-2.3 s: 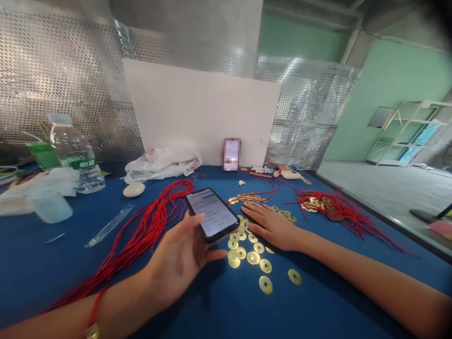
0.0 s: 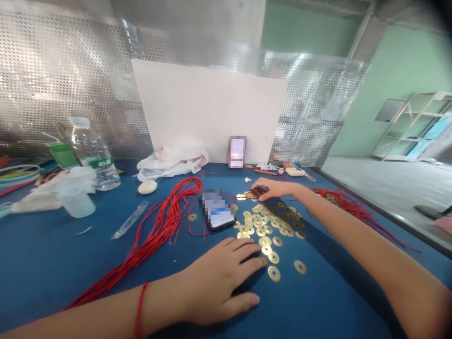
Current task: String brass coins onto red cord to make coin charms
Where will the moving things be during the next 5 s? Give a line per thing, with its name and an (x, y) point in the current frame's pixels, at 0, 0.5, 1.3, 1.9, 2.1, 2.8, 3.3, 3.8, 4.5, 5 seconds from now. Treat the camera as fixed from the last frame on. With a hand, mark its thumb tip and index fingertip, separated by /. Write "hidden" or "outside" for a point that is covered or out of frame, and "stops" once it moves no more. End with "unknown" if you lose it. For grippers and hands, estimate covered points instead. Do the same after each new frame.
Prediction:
red cord with strung coins: (246, 196) (246, 196) (255, 199) (254, 198) (254, 198) (257, 199) (254, 193) (254, 193) (289, 214) (253, 246)
left hand: (260, 304)/(273, 264) (269, 329)/(283, 273) (267, 328)/(284, 275) (268, 324)/(284, 276) (268, 324)/(284, 276) (267, 323)/(283, 274) (266, 323)/(283, 274) (267, 322)/(282, 275) (252, 272)/(258, 224) (248, 253)/(262, 260)
right hand: (258, 199)/(251, 191) (258, 195)/(262, 190) (268, 195)/(266, 193) (270, 194)/(273, 197) (271, 194)/(273, 198) (268, 177)/(271, 180) (274, 165)/(275, 163) (278, 162)/(279, 159) (288, 166)/(288, 165) (283, 189)/(285, 189)

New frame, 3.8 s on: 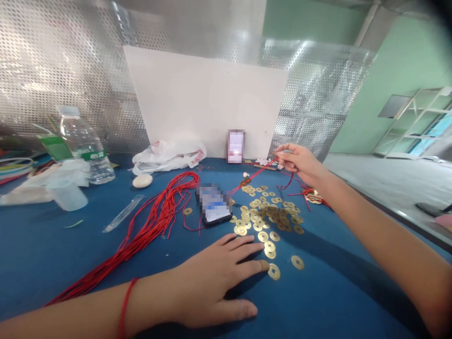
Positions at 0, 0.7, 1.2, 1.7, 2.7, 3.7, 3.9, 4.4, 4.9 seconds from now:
red cord with strung coins: (245, 182) (285, 206) (244, 240) (241, 231) (249, 251) (246, 246) (245, 245) (243, 251) (249, 257)
brass coin: hidden hidden hidden hidden (260, 207) (239, 236) (240, 234) (238, 242) (244, 250)
left hand: (260, 320)/(278, 271) (245, 268)/(253, 218) (242, 248)/(256, 255) (230, 238)/(240, 255) (248, 250)/(245, 283) (245, 244)/(245, 266) (242, 240)/(240, 268) (243, 246)/(244, 265) (248, 252)/(243, 281)
right hand: (276, 154)/(278, 151) (285, 153)/(285, 154) (279, 179)/(281, 179) (302, 193)/(299, 193) (271, 222)/(262, 214) (244, 236)/(239, 237) (247, 238)/(246, 238) (249, 240)/(242, 241) (240, 212)/(227, 217)

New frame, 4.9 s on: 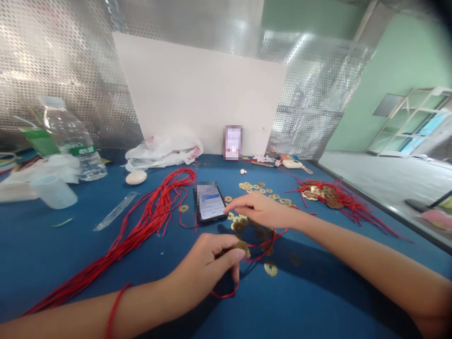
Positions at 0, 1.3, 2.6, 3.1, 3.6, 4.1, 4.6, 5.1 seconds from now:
black smartphone: (210, 202) (210, 202) (203, 194) (202, 185) (201, 185) (213, 172) (212, 148) (202, 140)
red cord with strung coins: (246, 254) (247, 256) (247, 264) (249, 267) (246, 266) (248, 260) (242, 251) (242, 245)
brass coin: (241, 247) (243, 248) (244, 257) (245, 260) (243, 258) (243, 255) (239, 245) (239, 244)
left hand: (245, 249)/(239, 278) (247, 252)/(243, 280) (245, 263)/(243, 283) (247, 266)/(238, 290) (247, 265)/(249, 277) (246, 263)/(250, 277) (241, 250)/(246, 266) (240, 251)/(251, 255)
right hand: (236, 209)/(223, 214) (236, 219)/(216, 221) (229, 203)/(213, 210) (221, 186)/(208, 191) (187, 189)/(206, 175) (205, 176)/(220, 166) (206, 151)/(222, 145) (196, 145)/(210, 136)

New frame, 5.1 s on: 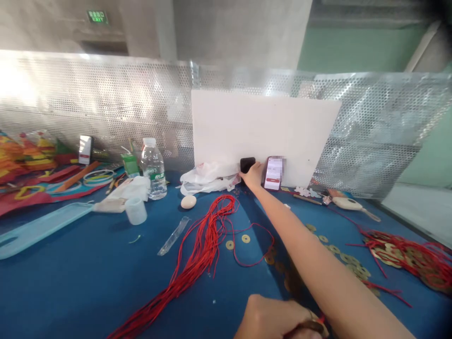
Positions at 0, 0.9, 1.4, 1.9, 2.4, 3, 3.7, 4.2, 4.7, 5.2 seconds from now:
red cord with strung coins: (318, 325) (311, 293) (340, 291) (343, 293) (327, 281) (330, 282) (360, 292) (366, 296) (367, 297) (366, 304)
brass coin: (313, 321) (303, 274) (347, 278) (346, 270) (335, 262) (342, 268) (367, 281) (373, 285) (375, 286) (369, 289)
left hand: (322, 338)/outside (316, 288)/(305, 309) (370, 291)/(353, 292) (372, 284)/(353, 276) (354, 281)/(330, 265) (356, 287)/(332, 272) (406, 317)/(366, 296) (412, 323)/(368, 298) (405, 318)/(366, 298) (390, 312)/(361, 289)
right hand: (241, 172)/(255, 164) (314, 266)/(298, 260) (356, 274)/(356, 280) outside outside outside/(435, 252) (402, 293)/(384, 281) (401, 302)/(381, 290) (405, 306)/(382, 290) (400, 316)/(381, 305)

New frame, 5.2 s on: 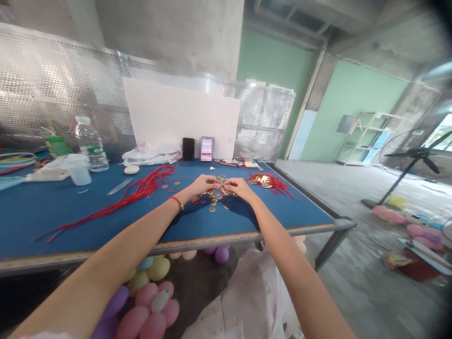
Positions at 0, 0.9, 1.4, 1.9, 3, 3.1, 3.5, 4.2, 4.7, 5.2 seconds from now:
red cord with strung coins: (218, 188) (203, 186) (205, 186) (203, 185) (213, 183) (212, 183) (208, 183) (209, 184) (212, 183) (213, 183)
brass coin: (219, 183) (205, 180) (207, 181) (206, 179) (212, 178) (212, 178) (208, 178) (211, 179) hidden hidden
left hand: (222, 187)/(221, 187) (210, 183)/(206, 183) (212, 185)/(208, 185) (211, 183)/(207, 181) (215, 182)/(215, 182) (215, 181)/(215, 182) (212, 178)/(211, 178) stops
right hand: (225, 187)/(224, 188) (271, 179)/(269, 177) (260, 176)/(259, 176) (247, 183)/(249, 183) (220, 181)/(218, 180) (216, 183)/(215, 184) (217, 178)/(216, 179) (226, 176)/(224, 177) (218, 179)/(217, 180) (218, 179)/(218, 180)

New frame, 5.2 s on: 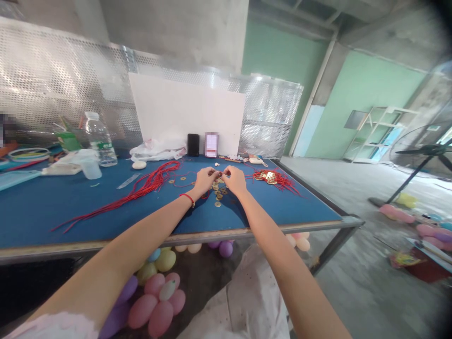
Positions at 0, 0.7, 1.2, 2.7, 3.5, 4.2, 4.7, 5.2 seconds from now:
right hand: (224, 174)/(224, 176) (222, 178)/(224, 181) (222, 179)/(224, 181) (221, 177)/(222, 177) (245, 165)/(246, 168) (272, 168)/(270, 164) (222, 175)/(225, 181) unknown

